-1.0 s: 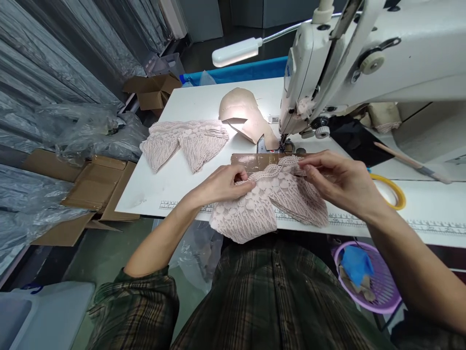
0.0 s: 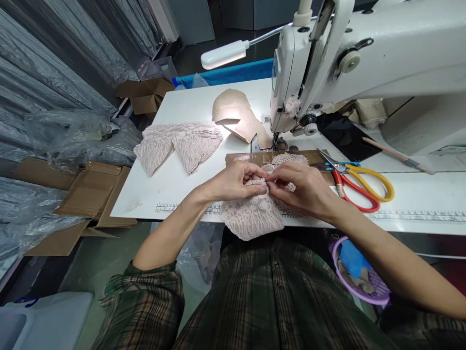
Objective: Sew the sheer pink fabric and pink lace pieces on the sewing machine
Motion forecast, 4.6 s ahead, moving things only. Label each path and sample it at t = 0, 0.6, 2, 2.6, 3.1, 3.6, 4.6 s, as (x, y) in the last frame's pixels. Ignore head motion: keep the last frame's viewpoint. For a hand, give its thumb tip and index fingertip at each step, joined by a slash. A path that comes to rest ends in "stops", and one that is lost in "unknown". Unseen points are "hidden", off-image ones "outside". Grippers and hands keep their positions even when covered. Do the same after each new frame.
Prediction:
stack of pink lace pieces: (261, 202) (261, 204) (265, 201) (265, 201) (266, 194) (255, 194) (250, 207)
red and yellow scissors: (357, 182) (357, 182) (301, 194) (301, 194) (353, 187) (377, 182) (377, 182)
left hand: (271, 192)/(272, 184) (269, 185)/(269, 185) (270, 184)/(270, 182) (269, 186)/(270, 182) (253, 186)/(254, 168) (242, 184)/(235, 186) (243, 194)/(246, 194)
right hand: (271, 184)/(268, 188) (270, 180)/(273, 186) (299, 196)/(298, 183) (298, 198)/(300, 191) (346, 193)/(354, 171) (304, 173)/(294, 167) (253, 189)/(256, 196)

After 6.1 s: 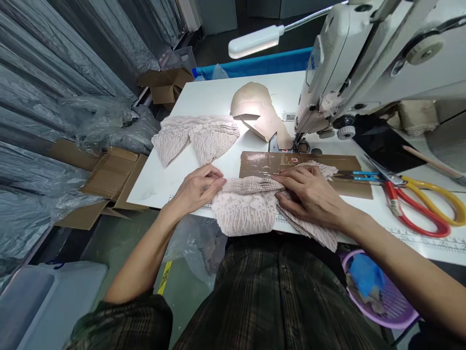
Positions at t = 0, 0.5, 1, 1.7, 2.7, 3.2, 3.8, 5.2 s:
stack of pink lace pieces: (268, 200) (277, 199) stops
red and yellow scissors: (417, 201) (417, 201) (417, 201) (417, 201) (417, 201) (408, 196) (365, 201) (390, 194)
left hand: (226, 184)/(219, 196) (247, 190)/(243, 171) (299, 177)/(299, 162) (299, 176)/(303, 174) (294, 182)/(299, 174) (301, 181)/(292, 179) (297, 185)/(296, 180) (306, 187)/(300, 165)
right hand: (279, 195)/(270, 181) (312, 173)/(296, 159) (308, 163)/(299, 155) (327, 159)/(318, 154) (297, 175)/(299, 178) (389, 189)/(393, 178) (359, 203)/(362, 180) (382, 198)/(398, 176)

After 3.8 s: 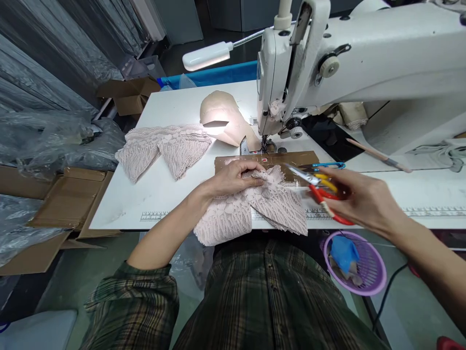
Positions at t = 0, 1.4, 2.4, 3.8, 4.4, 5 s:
stack of pink lace pieces: (251, 202) (251, 203) (202, 191) (234, 198) (231, 204) (220, 207)
red and yellow scissors: (323, 190) (341, 181) (348, 182) stops
left hand: (267, 184)/(267, 180) (275, 184)/(269, 165) (217, 160)/(215, 149) (237, 179)/(239, 178) (241, 181)/(243, 187) (241, 183)/(244, 183)
right hand: (320, 192)/(320, 172) (337, 185)/(346, 165) (267, 186)/(251, 186) (259, 189)/(252, 182) (257, 185)/(255, 189) (253, 200)/(240, 174)

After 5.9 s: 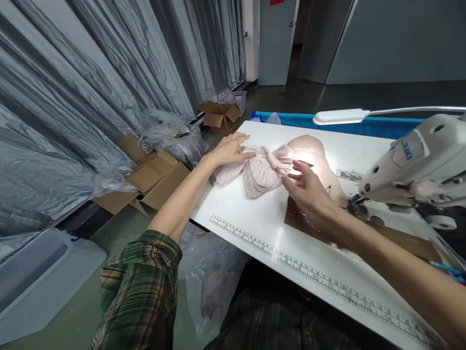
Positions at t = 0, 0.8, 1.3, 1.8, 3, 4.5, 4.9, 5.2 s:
stack of pink lace pieces: (255, 167) (253, 157) (257, 160) (253, 157) stops
sheer beige-pink fabric pieces: (313, 157) (313, 157) (313, 157) (338, 153) (341, 159) stops
blue thread snips: (446, 269) (438, 266) outside outside stops
left hand: (253, 157)/(250, 138) (268, 152)/(263, 141) (280, 144)/(286, 137) (341, 183)/(341, 183) (338, 199)/(346, 199) stops
right hand: (280, 175)/(287, 163) (451, 308)/(436, 278) outside (380, 232)/(376, 214) (361, 214)/(358, 211) (358, 212)/(358, 211) (360, 213)/(358, 210) (356, 214)/(359, 207)

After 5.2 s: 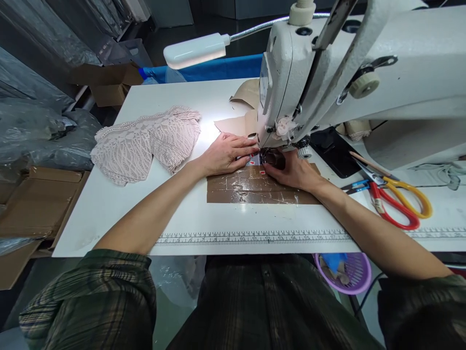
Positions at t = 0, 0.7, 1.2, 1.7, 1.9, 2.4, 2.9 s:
stack of pink lace pieces: (148, 143) (148, 143) (148, 143) (148, 143) (148, 143) (148, 143) (159, 144)
sheer beige-pink fabric pieces: (244, 115) (244, 114) (244, 114) (244, 114) (244, 115) (226, 117) (226, 117)
left hand: (250, 159)/(260, 155) (250, 160)/(260, 155) (249, 160)/(260, 155) (248, 158)/(256, 153) (248, 159)/(254, 154) (234, 158)/(235, 148) (136, 120)/(138, 130)
right hand: (266, 167)/(268, 159) (264, 168)/(263, 157) (265, 168)/(264, 159) (271, 162)/(271, 153) (270, 164)/(265, 156) (276, 163)/(274, 161) unknown

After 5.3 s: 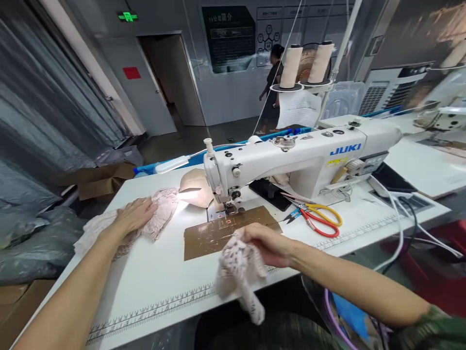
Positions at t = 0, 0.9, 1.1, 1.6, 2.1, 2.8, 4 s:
sheer beige-pink fabric pieces: (195, 188) (195, 188) (195, 188) (195, 188) (196, 188) (209, 185) (209, 185)
single pink lace piece: (240, 270) (232, 266) (242, 296) (240, 240) (241, 242) (238, 241) (220, 243)
right hand: (240, 244)/(239, 246) (220, 253)/(224, 263) (249, 273)/(250, 285) (245, 216)/(251, 220) (249, 218)/(255, 220) (241, 227)/(244, 224) (236, 229)/(228, 224)

